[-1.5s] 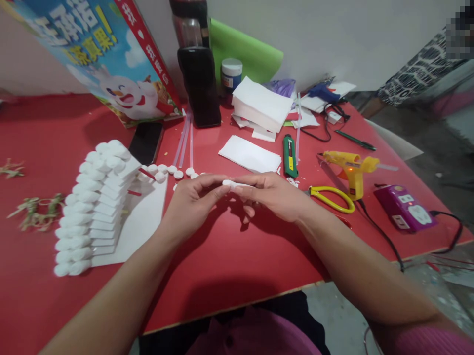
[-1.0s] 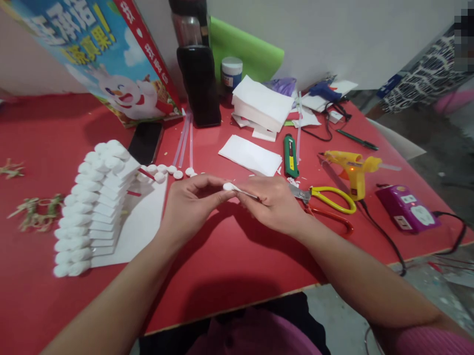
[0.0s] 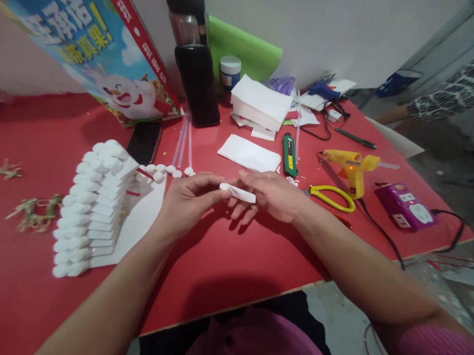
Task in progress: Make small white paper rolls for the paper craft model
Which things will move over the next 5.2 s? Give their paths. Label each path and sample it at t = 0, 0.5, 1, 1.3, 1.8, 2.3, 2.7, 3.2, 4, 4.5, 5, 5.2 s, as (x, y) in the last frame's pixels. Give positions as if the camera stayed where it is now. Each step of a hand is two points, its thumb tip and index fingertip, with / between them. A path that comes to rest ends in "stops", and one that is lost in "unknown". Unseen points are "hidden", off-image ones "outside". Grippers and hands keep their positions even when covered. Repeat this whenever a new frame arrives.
white paper strip roll: (236, 192) (229, 186) (230, 186) (228, 192) (231, 187) (230, 184) (229, 192) (235, 189) (229, 185) stops
left hand: (232, 190)/(231, 187) (236, 189)/(231, 187) (239, 190)/(229, 186) (238, 199)/(225, 195) (236, 190)/(238, 188) (235, 189)/(234, 185) (239, 197)/(234, 190) (232, 189)/(240, 185) (233, 188)/(237, 186) (236, 189)/(235, 185) stops
right hand: (236, 167)/(229, 192) (228, 193)/(220, 188) (237, 188)/(233, 197) (235, 196)/(234, 208) (235, 188)/(233, 199) (237, 186)/(235, 195) (236, 194)/(233, 201) (237, 166)/(234, 191) (230, 187)/(234, 200) (236, 188)/(238, 194) stops

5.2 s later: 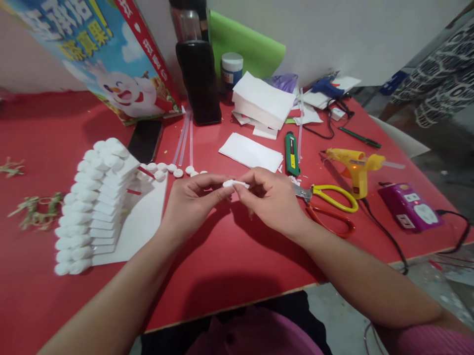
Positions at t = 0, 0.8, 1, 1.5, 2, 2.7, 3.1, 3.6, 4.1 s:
white paper strip roll: (233, 183) (231, 182) (221, 180) (235, 191) (238, 204) (235, 187) (232, 185) (231, 189) (233, 181)
left hand: (237, 187)/(233, 183) (235, 185)/(233, 181) (226, 184)/(221, 191) (238, 189)/(236, 194) (242, 202)/(235, 210) (240, 193)/(235, 191) (241, 190)/(234, 185) (240, 197)/(231, 189) (237, 185)/(235, 183)
right hand: (235, 186)/(237, 191) (234, 193)/(237, 191) (233, 196)/(235, 189) (241, 191)/(234, 190) (246, 202)/(242, 205) (234, 190)/(238, 188) (237, 187)/(238, 194) (234, 190)/(235, 200) (233, 183)/(240, 192)

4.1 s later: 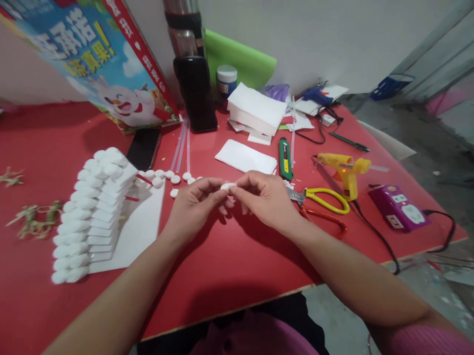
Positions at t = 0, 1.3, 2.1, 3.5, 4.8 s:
white paper strip roll: (227, 186) (212, 177) (209, 180) (209, 174) (212, 177)
yellow hot glue gun: (347, 169) (348, 157) (256, 184) (262, 180) (254, 186)
left hand: (232, 190)/(230, 189) (207, 183)/(207, 185) (204, 184)/(203, 184) (209, 179)/(206, 183) (216, 181)/(212, 182)
right hand: (227, 188)/(234, 197) (313, 168)/(311, 177) (241, 196)/(252, 210) (245, 192)/(261, 210) (237, 200)/(251, 214)

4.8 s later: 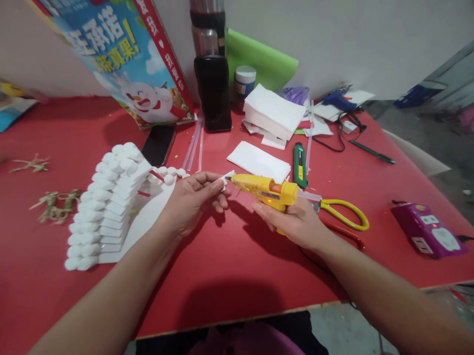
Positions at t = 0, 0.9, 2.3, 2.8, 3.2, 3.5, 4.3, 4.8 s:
white paper strip roll: (225, 178) (224, 176) (233, 183) (236, 188) (236, 189) (236, 190) (234, 189) (232, 188)
yellow hot glue gun: (270, 192) (273, 190) (360, 172) stops
left hand: (229, 183)/(225, 184) (227, 180)/(221, 182) (235, 187)/(231, 192) (240, 191)/(236, 191) (239, 192)/(237, 192) (238, 192)/(237, 191) (238, 191)/(237, 194) (239, 192)/(231, 192)
right hand: (251, 205)/(263, 221) (253, 203)/(274, 224) (357, 198)/(367, 194) (250, 177)/(237, 174) (251, 188)/(244, 190) (249, 189)/(243, 193) (249, 191)/(240, 195) (256, 194)/(237, 196)

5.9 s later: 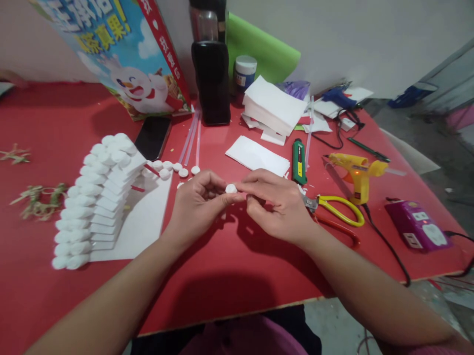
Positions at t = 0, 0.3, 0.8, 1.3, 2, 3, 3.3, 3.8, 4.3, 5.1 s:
scissors with red and yellow handles: (321, 208) (321, 208) (321, 208) (321, 208) (321, 208) (321, 208) (321, 208) (321, 208) (314, 205) (309, 216)
left hand: (241, 195)/(222, 194) (241, 194)/(221, 193) (243, 196)/(221, 193) (246, 198)/(226, 194) (240, 192)/(227, 186) (239, 192)/(224, 185) (240, 194)/(228, 194) (245, 192)/(230, 188) (242, 195)/(235, 188) (244, 193)/(238, 185)
right hand: (252, 197)/(228, 195) (251, 197)/(227, 194) (252, 196)/(225, 195) (251, 197)/(234, 203) (249, 200)/(230, 197) (250, 190)/(238, 188) (243, 194)/(240, 190) (267, 175)/(273, 189) (329, 223)/(310, 198) (297, 232)/(300, 206)

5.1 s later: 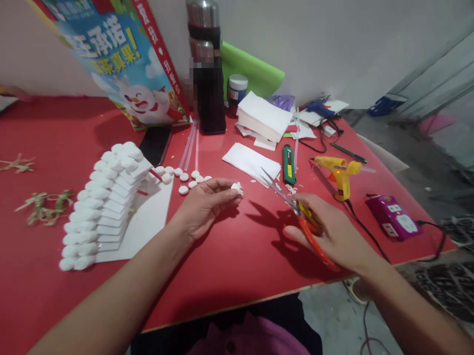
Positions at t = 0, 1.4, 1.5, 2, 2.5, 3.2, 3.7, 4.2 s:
scissors with red and yellow handles: (298, 210) (274, 212) (280, 210) (281, 209) (266, 208) (265, 209) (281, 202) (280, 206)
right hand: (289, 225)/(291, 202) (270, 220)/(268, 208) (273, 217)/(273, 206) (264, 234)/(273, 201) (251, 231)/(259, 204) (252, 223)/(260, 206) (265, 216)/(271, 195) (264, 224)/(271, 199)

